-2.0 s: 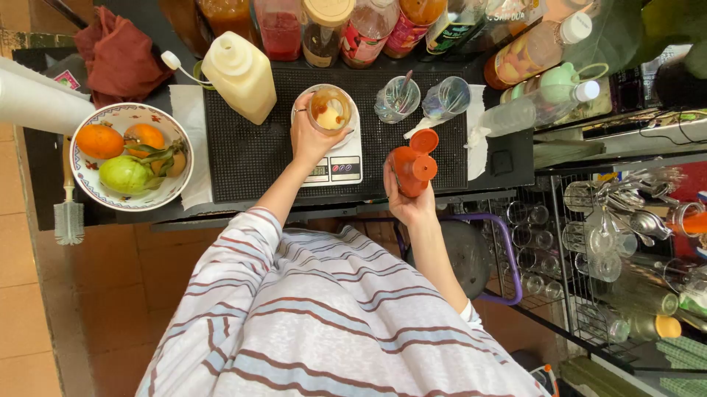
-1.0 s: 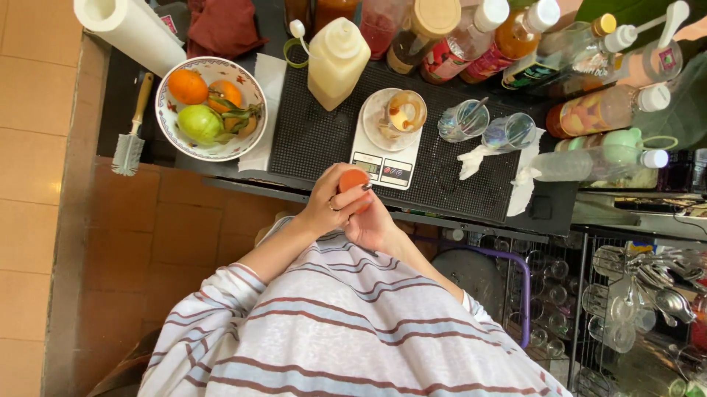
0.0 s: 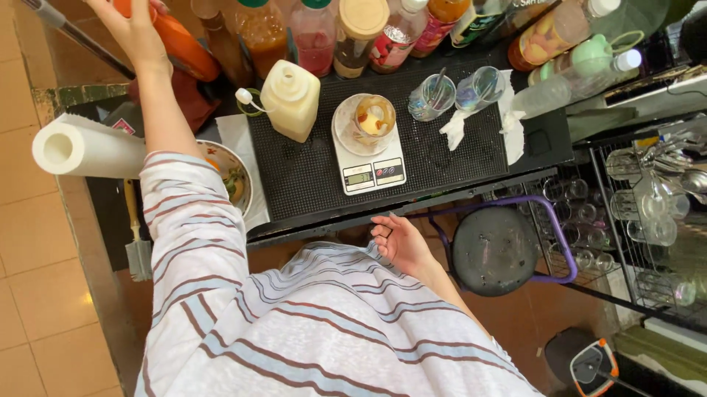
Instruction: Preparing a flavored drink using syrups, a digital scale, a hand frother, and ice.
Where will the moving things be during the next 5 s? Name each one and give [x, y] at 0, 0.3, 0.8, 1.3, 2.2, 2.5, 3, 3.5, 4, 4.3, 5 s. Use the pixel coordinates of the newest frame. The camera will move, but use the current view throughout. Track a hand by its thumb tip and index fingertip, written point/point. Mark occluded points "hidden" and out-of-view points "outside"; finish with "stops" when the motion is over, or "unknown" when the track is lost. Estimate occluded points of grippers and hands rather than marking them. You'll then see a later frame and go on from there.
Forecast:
orange caramel sauce bottle: [182, 46] [185, 62] [211, 41] [211, 41] hidden hidden hidden hidden hidden hidden hidden
right hand: [393, 216]/[375, 221] [390, 214]/[372, 220] [382, 214]/[367, 219] [426, 228]/[413, 224] outside/[612, 396] [662, 395]/[655, 388] outside outside/[694, 296] outside/[702, 325] outside outside

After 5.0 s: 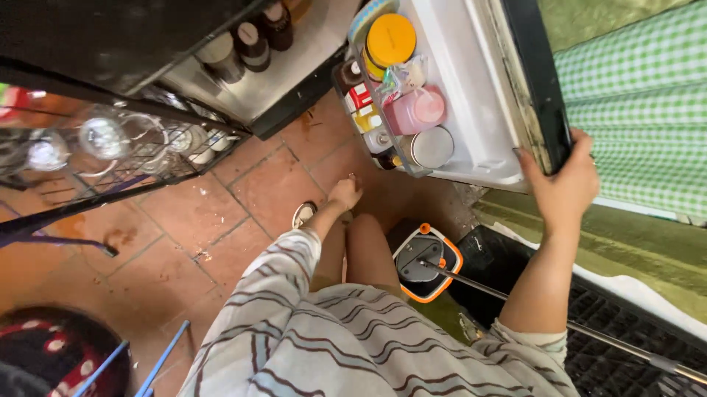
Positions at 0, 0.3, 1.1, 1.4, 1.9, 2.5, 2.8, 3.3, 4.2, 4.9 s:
dark glass bottle: [386, 160] [373, 163] [335, 201] [238, 324] outside outside outside hidden outside outside
yellow bottle cap: [397, 161] [381, 166] [334, 213] [241, 347] outside outside outside hidden outside outside
black lower fridge door: [486, 88] [465, 88] [416, 46] [352, 117] hidden hidden hidden hidden hidden hidden
left hand: [361, 189]/[352, 182] [383, 172]/[377, 158] [350, 213]/[338, 201] [275, 320]/[250, 310] outside outside outside unknown
right hand: [521, 156]/[570, 137] [495, 161]/[541, 149] [452, 170]/[508, 136] [350, 221]/[382, 162] outside outside outside outside unknown

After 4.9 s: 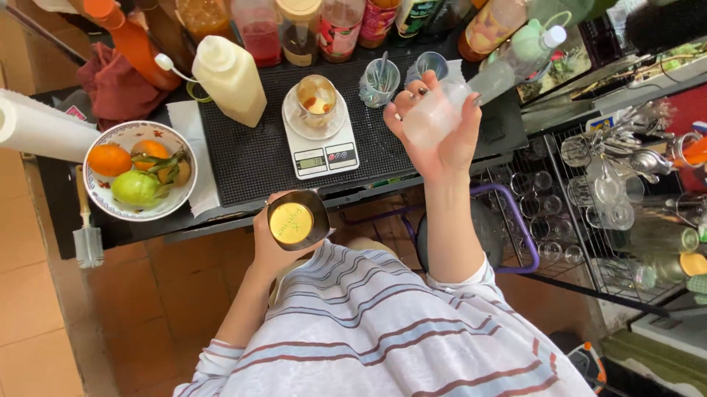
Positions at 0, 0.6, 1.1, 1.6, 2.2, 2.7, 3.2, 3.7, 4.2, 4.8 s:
dark glass bottle: [298, 219] [247, 156] [236, 146] [257, 130] [281, 120] [271, 120] [271, 120] [264, 122] [249, 95] [172, 49]
yellow bottle cap: [291, 222] [241, 142] [220, 132] [253, 119] [281, 110] [219, 107] hidden hidden hidden hidden
small plastic measuring cup: [434, 115] [385, 79] [380, 87] [371, 75] [404, 118] [394, 118] [359, 90] [351, 76] [357, 69] [371, 54]
left hand: [327, 233]/[304, 195] [275, 162]/[242, 149] [266, 150]/[232, 141] [269, 138]/[238, 105] [295, 117]/[278, 98] [227, 109]/[220, 100] [267, 129]/[250, 97] [297, 134]/[264, 111] [280, 115]/[236, 78] [239, 67]/[192, 17]
right hand: [476, 102]/[434, 81] [396, 107]/[415, 35] [395, 106]/[386, 41] [391, 103]/[380, 24] [387, 132]/[414, 103] [384, 134]/[412, 100] [363, 115]/[370, 55] [356, 105]/[360, 28] [351, 105]/[365, 32] [354, 95]/[385, 11]

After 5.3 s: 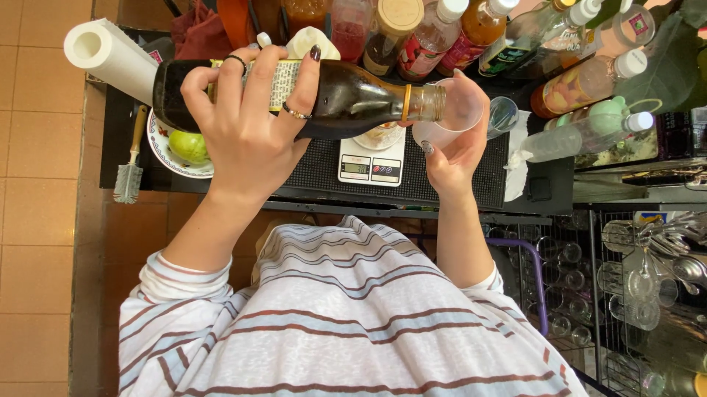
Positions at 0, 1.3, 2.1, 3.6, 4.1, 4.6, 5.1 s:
dark glass bottle: [304, 98] [290, 100] [284, 99] [316, 116] [307, 147] [306, 166] [301, 161]
small plastic measuring cup: [447, 114] [446, 109] [446, 106] [436, 115] [447, 125] [423, 145] [424, 154]
left hand: [288, 121]/[309, 66] [268, 86]/[300, 58] [271, 82]/[297, 55] [316, 141]/[309, 81] [333, 160]/[301, 134] [327, 175]/[298, 155] [321, 175]/[290, 154]
right hand: [426, 148]/[461, 75] [424, 145]/[457, 73] [424, 142]/[456, 68] [417, 152]/[444, 80] [429, 152]/[460, 98] [409, 163]/[432, 130] [413, 169]/[430, 141]

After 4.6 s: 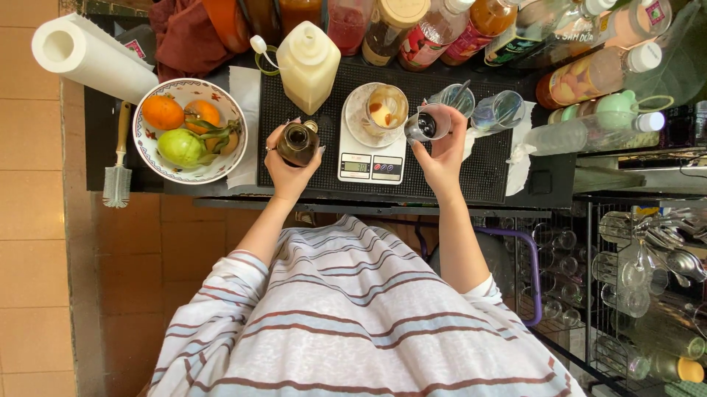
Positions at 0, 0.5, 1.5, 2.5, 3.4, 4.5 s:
drinking glass: [383, 110] [383, 110] [383, 110] [375, 123] [380, 129] [379, 130]
dark glass bottle: [296, 144] [289, 139] [285, 136] [269, 156] stops
small plastic measuring cup: [430, 124] [429, 134] [421, 138] [416, 139] [402, 146] [398, 144]
left hand: [321, 149]/[288, 125] [314, 147]/[279, 124] [306, 154]/[275, 134] [373, 151]/[344, 107] [375, 157]/[367, 108] [374, 158]/[368, 109]
right hand: [412, 143]/[441, 107] [416, 146]/[438, 117] [411, 148]/[434, 120] [412, 151]/[433, 122] [409, 158]/[415, 126] [407, 156]/[409, 122]

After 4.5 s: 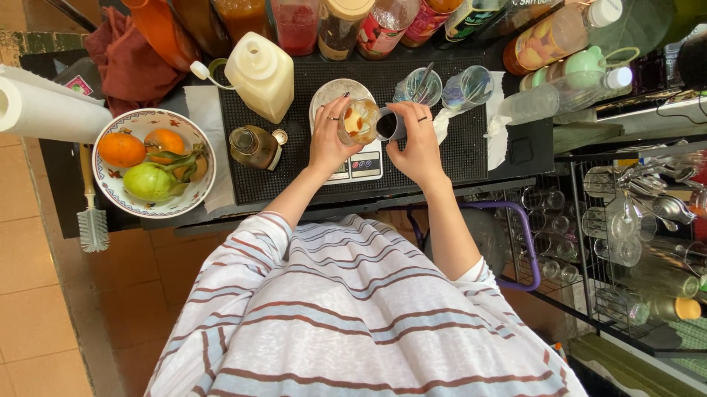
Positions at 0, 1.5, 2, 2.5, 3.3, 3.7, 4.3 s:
drinking glass: [358, 121] [350, 124] [345, 123] [333, 134] [386, 169] [487, 261] outside
small plastic measuring cup: [389, 125] [373, 114] [365, 108] [378, 123] [364, 134] stops
left hand: [363, 146]/[348, 97] [362, 144]/[341, 99] [359, 144]/[334, 100] [347, 153]/[319, 115] [387, 187]/[368, 142] [467, 272]/[485, 227] outside/[581, 396]
right hand: [395, 141]/[391, 106] [371, 132]/[353, 112] [359, 131]/[340, 116] [367, 140]/[383, 110] [374, 161]/[405, 135] [430, 286]/[446, 283] outside

